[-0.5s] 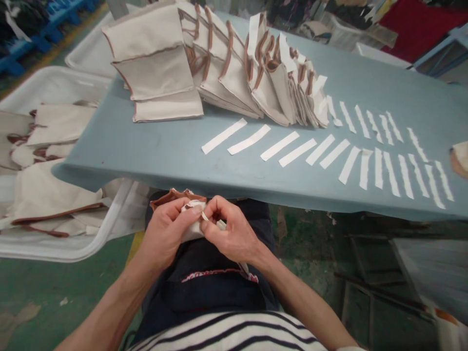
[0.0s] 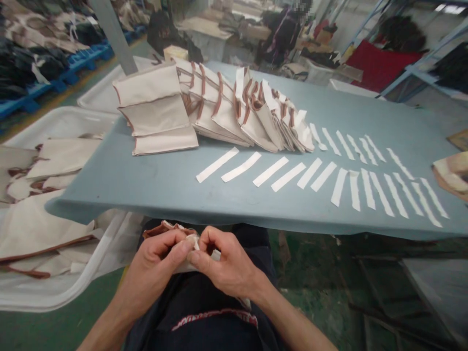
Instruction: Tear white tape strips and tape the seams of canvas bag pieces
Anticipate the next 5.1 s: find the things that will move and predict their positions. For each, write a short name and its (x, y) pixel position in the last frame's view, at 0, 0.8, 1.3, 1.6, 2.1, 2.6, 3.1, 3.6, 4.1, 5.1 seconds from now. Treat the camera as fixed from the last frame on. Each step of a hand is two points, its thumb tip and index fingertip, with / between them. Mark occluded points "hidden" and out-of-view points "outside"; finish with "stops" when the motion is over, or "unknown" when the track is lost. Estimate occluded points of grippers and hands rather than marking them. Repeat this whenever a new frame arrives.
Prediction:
beige canvas bag with brown lining: (179, 244) (192, 239) (189, 230) (181, 224) (173, 234) (210, 243) (206, 250) (211, 260) (200, 270) (206, 266)
white tape strip: (217, 164) (217, 164) (217, 164) (211, 166) (205, 173) (215, 208) (199, 218) (201, 221) (196, 227) (212, 243)
left hand: (193, 239)/(190, 260) (185, 208)/(191, 233) (185, 222)/(185, 235) (180, 222)/(180, 229) (189, 210)/(192, 219) (205, 213)/(213, 211) (212, 225)/(208, 250) (219, 234)/(208, 263) (216, 243)/(209, 274) (212, 238)/(211, 243)
right hand: (185, 257)/(204, 258) (194, 226)/(206, 234) (204, 198)/(208, 198) (209, 167)/(215, 167) (210, 170)/(210, 177) (235, 202)/(226, 207) (239, 211)/(235, 218) (206, 220)/(206, 225) (196, 224)/(200, 234) (217, 233)/(206, 233)

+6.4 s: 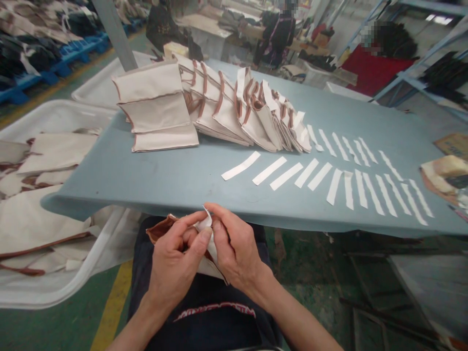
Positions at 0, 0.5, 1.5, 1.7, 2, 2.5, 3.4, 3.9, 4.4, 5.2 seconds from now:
beige canvas bag with brown lining: (205, 258) (194, 249) (192, 259) (196, 257) (207, 250) (193, 253) (205, 248) (197, 247) (194, 248) (193, 240)
white tape strip: (208, 232) (197, 217) (191, 208) (198, 207) (219, 199) (215, 232) (220, 236) (208, 233) (206, 228) (212, 248)
left hand: (207, 226)/(208, 218) (197, 224)/(200, 212) (193, 224)/(194, 223) (200, 222)/(201, 221) (181, 210)/(193, 218) (186, 251)/(186, 264) (208, 235)/(214, 241) (196, 226)/(206, 231) (197, 231)/(203, 230) (195, 236)/(210, 238)
right hand: (217, 223)/(202, 207) (201, 231)/(190, 194) (190, 216)/(191, 209) (196, 214)/(195, 210) (221, 196)/(215, 200) (212, 228)/(213, 236) (214, 233)/(222, 237) (201, 225)/(211, 228) (196, 226)/(209, 229) (194, 232)/(209, 234)

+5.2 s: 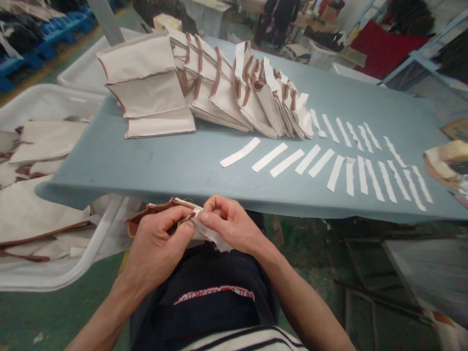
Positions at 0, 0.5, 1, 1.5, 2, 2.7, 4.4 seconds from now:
beige canvas bag with brown lining: (189, 224) (195, 230) (212, 233) (215, 248) (208, 248) stops
white tape strip: (209, 232) (215, 237) (225, 240) (219, 260) (211, 262) (210, 268) (220, 273)
left hand: (191, 220)/(207, 223) (197, 216)/(210, 227) (206, 216)/(213, 232) (194, 224)/(203, 228) (184, 224)/(198, 228) (187, 232)/(193, 224) (210, 229)/(184, 266)
right hand: (189, 216)/(206, 219) (197, 209)/(213, 222) (222, 204)/(224, 196) (205, 228)/(225, 224) (197, 228)/(213, 228) (200, 232)/(207, 240) (215, 243)/(216, 247)

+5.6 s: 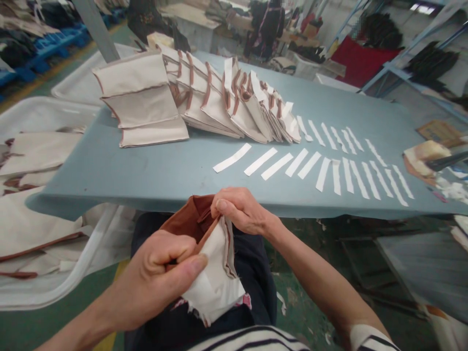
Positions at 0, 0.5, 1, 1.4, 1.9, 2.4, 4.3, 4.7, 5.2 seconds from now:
beige canvas bag with brown lining: (208, 255) (182, 252) (191, 256) (200, 254) (203, 253) (189, 261) (186, 277) (181, 278) (179, 279)
right hand: (213, 204)/(216, 220) (209, 228)/(222, 227) (199, 223)/(218, 213) (199, 224)/(213, 212) (198, 234)/(219, 213) (193, 231)/(214, 224) (187, 231)/(200, 232) (174, 239)/(190, 237) (175, 239)/(193, 242)

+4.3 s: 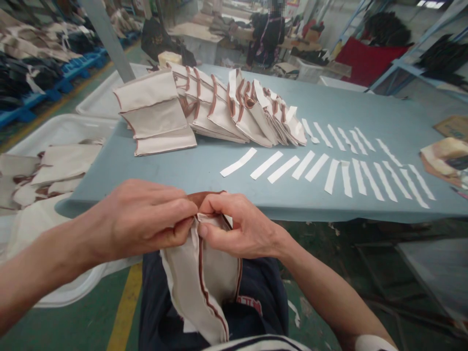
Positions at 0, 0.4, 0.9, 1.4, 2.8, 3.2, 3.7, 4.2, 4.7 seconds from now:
beige canvas bag with brown lining: (201, 271) (196, 272) (195, 271) (204, 272) (193, 279) (192, 274) (199, 263) (203, 260) (202, 259)
left hand: (186, 211)/(182, 227) (189, 218)/(187, 236) (192, 222)/(178, 249) (201, 225)/(190, 246) (202, 231)/(191, 238) (197, 220)/(193, 234) (206, 215)/(200, 227) (210, 211)/(212, 223) (209, 215)/(210, 230)
right hand: (201, 229)/(212, 230) (189, 236)/(203, 235) (191, 235)/(206, 239) (199, 232)/(217, 238) (199, 222)/(207, 220) (203, 214)/(205, 222) (211, 213)/(214, 222) (215, 215)/(217, 222) (216, 215)/(219, 225)

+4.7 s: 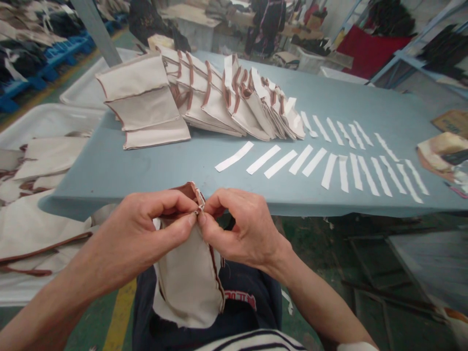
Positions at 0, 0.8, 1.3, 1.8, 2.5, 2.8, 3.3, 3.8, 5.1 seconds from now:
beige canvas bag with brown lining: (188, 263) (184, 269) (175, 279) (170, 284) (170, 272) (166, 276) (165, 276) (151, 276) (172, 264)
left hand: (197, 215)/(199, 230) (191, 219)/(190, 244) (193, 227)/(189, 245) (182, 225)/(177, 234) (172, 222)/(176, 229) (173, 229)/(175, 239) (170, 219)/(166, 241) (160, 213)/(152, 238) (165, 211)/(161, 232)
right hand: (205, 215)/(208, 225) (193, 223)/(208, 233) (181, 235)/(207, 238) (180, 218)/(196, 230) (168, 236)/(178, 234) (170, 244)/(178, 242) (164, 231)/(175, 231) (165, 250)/(168, 236) (161, 224)/(189, 217)

